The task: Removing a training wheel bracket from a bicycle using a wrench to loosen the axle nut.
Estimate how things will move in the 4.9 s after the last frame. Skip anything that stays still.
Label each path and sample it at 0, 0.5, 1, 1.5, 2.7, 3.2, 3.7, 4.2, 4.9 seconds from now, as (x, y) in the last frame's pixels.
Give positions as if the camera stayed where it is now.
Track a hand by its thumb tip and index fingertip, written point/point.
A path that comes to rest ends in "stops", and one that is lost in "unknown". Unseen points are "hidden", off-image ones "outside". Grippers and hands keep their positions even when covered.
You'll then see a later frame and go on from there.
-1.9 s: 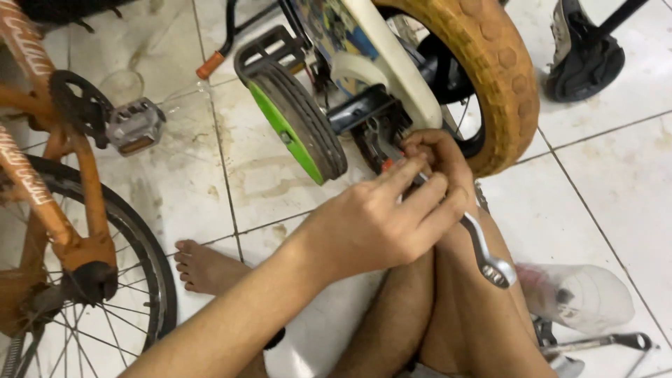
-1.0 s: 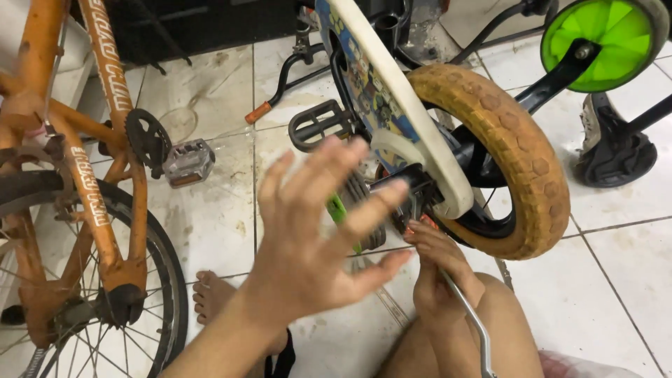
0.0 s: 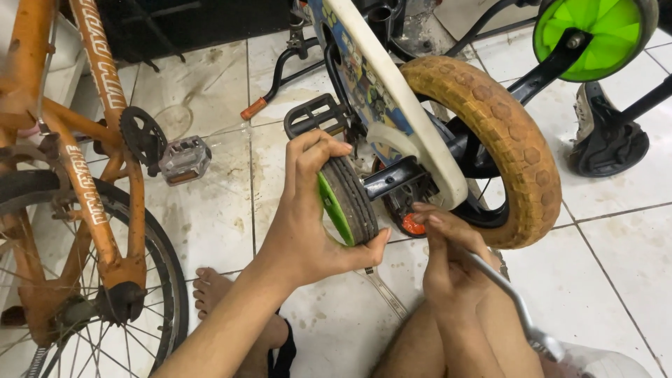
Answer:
silver offset ring wrench: (483, 267) (486, 247) (444, 194) (485, 270) (477, 268) (506, 202) (504, 249) (500, 265) (492, 262)
right hand: (430, 227)/(432, 227) (432, 217)/(427, 216) (387, 200)/(394, 193) (431, 222)/(446, 242) (430, 218)/(441, 236) (433, 188)/(445, 196) (440, 217)/(454, 232) (443, 221)/(456, 231) (440, 216)/(445, 228)

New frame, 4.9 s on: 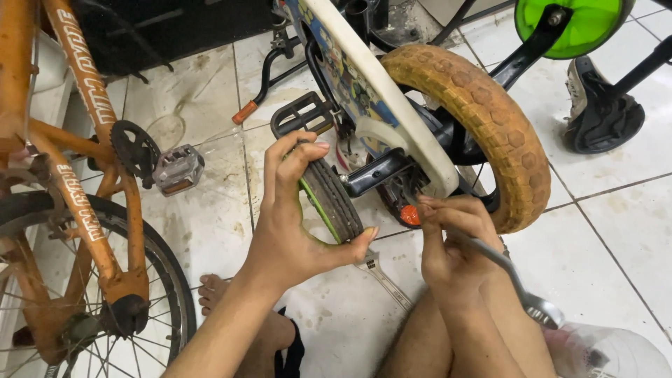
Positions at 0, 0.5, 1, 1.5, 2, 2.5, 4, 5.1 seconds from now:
silver offset ring wrench: (481, 248) (473, 217) (454, 207) (490, 255) (477, 260) (479, 257) (495, 263) (467, 273)
right hand: (427, 205)/(433, 217) (417, 192)/(419, 198) (397, 187)/(400, 191) (428, 214)/(441, 229) (423, 218)/(434, 235) (424, 214)/(432, 228) (433, 220)/(445, 237) (426, 227)/(431, 242)

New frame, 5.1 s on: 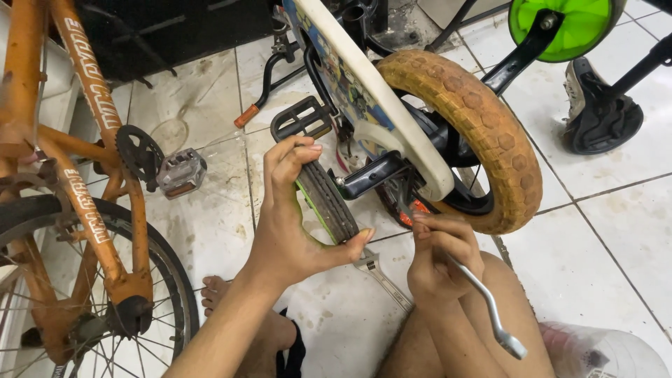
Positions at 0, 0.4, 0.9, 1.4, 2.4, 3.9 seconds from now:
silver offset ring wrench: (462, 270) (446, 272) (467, 264) (447, 274) (439, 276) (426, 182)
right hand: (422, 225)/(427, 239) (404, 224)/(406, 233) (418, 219)/(421, 227) (416, 229)/(413, 234) (409, 229)/(408, 232) (392, 180)/(389, 167)

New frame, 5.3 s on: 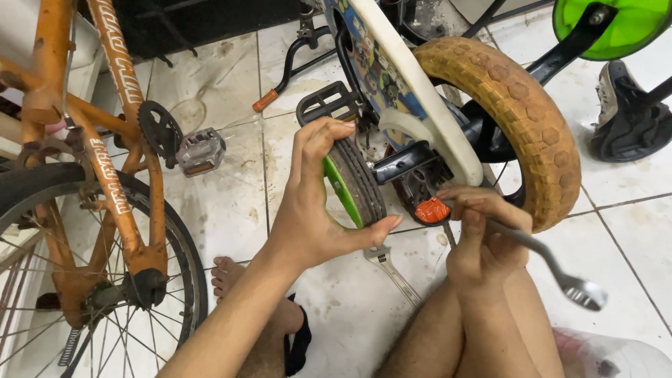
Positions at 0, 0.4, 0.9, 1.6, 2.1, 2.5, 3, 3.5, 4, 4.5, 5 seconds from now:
silver offset ring wrench: (509, 232) (508, 240) (481, 260) (476, 170) (498, 252) (514, 228) (498, 258) (504, 244) (450, 140) (441, 234) (520, 250)
green training wheel with black bracket: (354, 183) (354, 182) (355, 182) (357, 180) (357, 181) (356, 181) (355, 183) (355, 184) (335, 165) (337, 167) (342, 166)
left hand: (395, 220)/(351, 131) (396, 220)/(352, 132) (396, 222)/(352, 133) (396, 220)/(348, 131) (397, 221)/(343, 127) (397, 219)/(340, 127) (395, 221)/(347, 131) (396, 221)/(351, 132) (381, 191)/(333, 119) (371, 166)/(339, 124) (384, 186)/(341, 120)
right hand: (476, 210)/(471, 206) (474, 212)/(472, 210) (459, 227)/(458, 227) (442, 166)/(440, 157) (464, 218)/(456, 221) (478, 207)/(478, 206) (466, 232)/(461, 230) (471, 217)/(469, 213) (418, 147)/(417, 155) (405, 219)/(396, 221) (507, 233)/(506, 229)

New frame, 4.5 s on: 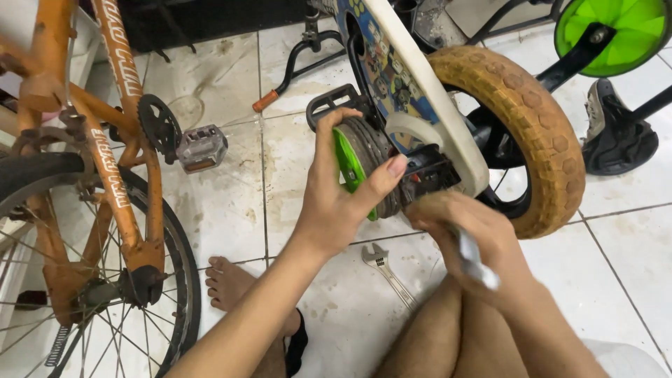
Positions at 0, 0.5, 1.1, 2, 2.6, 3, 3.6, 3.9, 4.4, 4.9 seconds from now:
silver offset ring wrench: (460, 236) (532, 254) (498, 257) (518, 236) (481, 267) (499, 263) (512, 244) (463, 171) (547, 251) (509, 259)
left hand: (401, 166)/(367, 125) (412, 186)/(370, 122) (413, 195)/(370, 121) stops
right hand: (425, 221)/(414, 222) (520, 237)/(519, 234) (478, 230)/(470, 229) (493, 215)/(494, 215) (461, 243)/(456, 239) (468, 238)/(464, 230) (490, 214)/(489, 208) (439, 164)/(437, 162) (523, 226)/(522, 222) (495, 242)/(491, 235)

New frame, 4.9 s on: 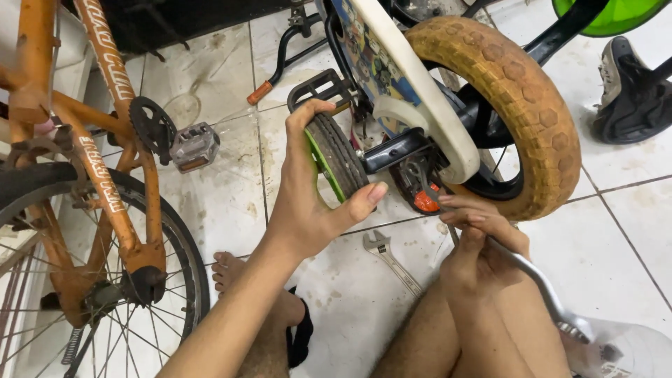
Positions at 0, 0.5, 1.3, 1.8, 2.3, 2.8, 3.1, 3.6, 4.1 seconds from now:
silver offset ring wrench: (494, 244) (460, 258) (467, 260) (485, 254) (458, 265) (483, 255) (472, 262) (462, 265) (452, 265)
right hand: (478, 226)/(474, 219) (443, 235)/(440, 231) (442, 232)/(439, 226) (462, 231)/(453, 223) (435, 241)/(432, 234) (467, 238)/(457, 231) (450, 241)/(444, 235) (444, 238)/(438, 236) (434, 232)/(432, 230)

